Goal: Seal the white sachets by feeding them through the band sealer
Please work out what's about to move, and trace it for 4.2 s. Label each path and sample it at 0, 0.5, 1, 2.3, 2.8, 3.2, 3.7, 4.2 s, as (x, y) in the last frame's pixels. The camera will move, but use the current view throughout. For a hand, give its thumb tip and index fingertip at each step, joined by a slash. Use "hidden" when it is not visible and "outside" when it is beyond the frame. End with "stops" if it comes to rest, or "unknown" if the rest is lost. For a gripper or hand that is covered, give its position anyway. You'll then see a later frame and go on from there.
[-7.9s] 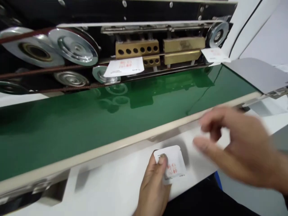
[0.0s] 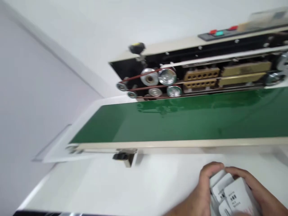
stack of white sachets: (232, 195) (221, 192) (212, 190) hidden hidden hidden (203, 172) (199, 172)
white sachet with red print: hidden hidden hidden outside outside (279, 80) (264, 81) (264, 81)
white sachet with red print: hidden hidden hidden hidden hidden hidden (217, 187) (235, 178)
left hand: outside/(225, 168) (196, 159)/(201, 149) (211, 189)/(215, 169) unknown

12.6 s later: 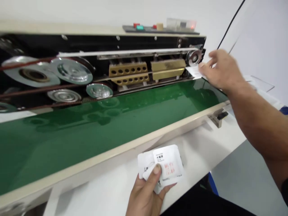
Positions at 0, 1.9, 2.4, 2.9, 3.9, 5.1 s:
white sachet with red print: (195, 71) (134, 86) (134, 86) (134, 86) hidden hidden
white sachet with red print: (167, 164) (191, 76) (7, 104) stops
white sachet with red print: hidden (164, 172) (166, 172) (171, 167) (175, 169) (210, 134)
left hand: (161, 161)/(155, 155) (167, 164)/(158, 156) (160, 167)/(154, 151) (158, 160)/(163, 158) (160, 161)/(162, 158) unknown
right hand: (200, 66)/(206, 60) (194, 89)/(200, 78) (169, 173)/(179, 164) (175, 163)/(179, 149) (177, 165)/(179, 161) (218, 127)/(214, 131)

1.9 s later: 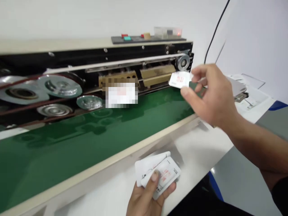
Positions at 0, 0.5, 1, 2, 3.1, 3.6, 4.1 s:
stack of white sachets: (157, 173) (155, 173) (153, 172) (151, 169) hidden hidden (152, 177)
white sachet with red print: (180, 79) outside stops
white sachet with red print: (163, 176) (165, 176) (170, 171) (174, 173) (204, 135) (202, 75) (187, 74)
left hand: (163, 169)/(155, 161) (156, 173)/(150, 157) (154, 166)/(159, 163) (155, 166)/(158, 163) unknown
right hand: (183, 92)/(187, 81) (166, 178)/(176, 168) (172, 167)/(175, 152) (173, 169)/(174, 165) (208, 127)/(206, 131) (206, 69)/(212, 62) (190, 67)/(199, 61)

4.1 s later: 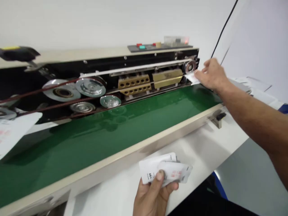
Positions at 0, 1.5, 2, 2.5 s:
white sachet with red print: (193, 78) (157, 91) stops
white sachet with red print: (176, 172) (210, 75) (203, 76) (191, 78)
right hand: (196, 72)/(204, 66) (213, 75)/(214, 71) (205, 75)/(207, 70) (195, 74)/(201, 65)

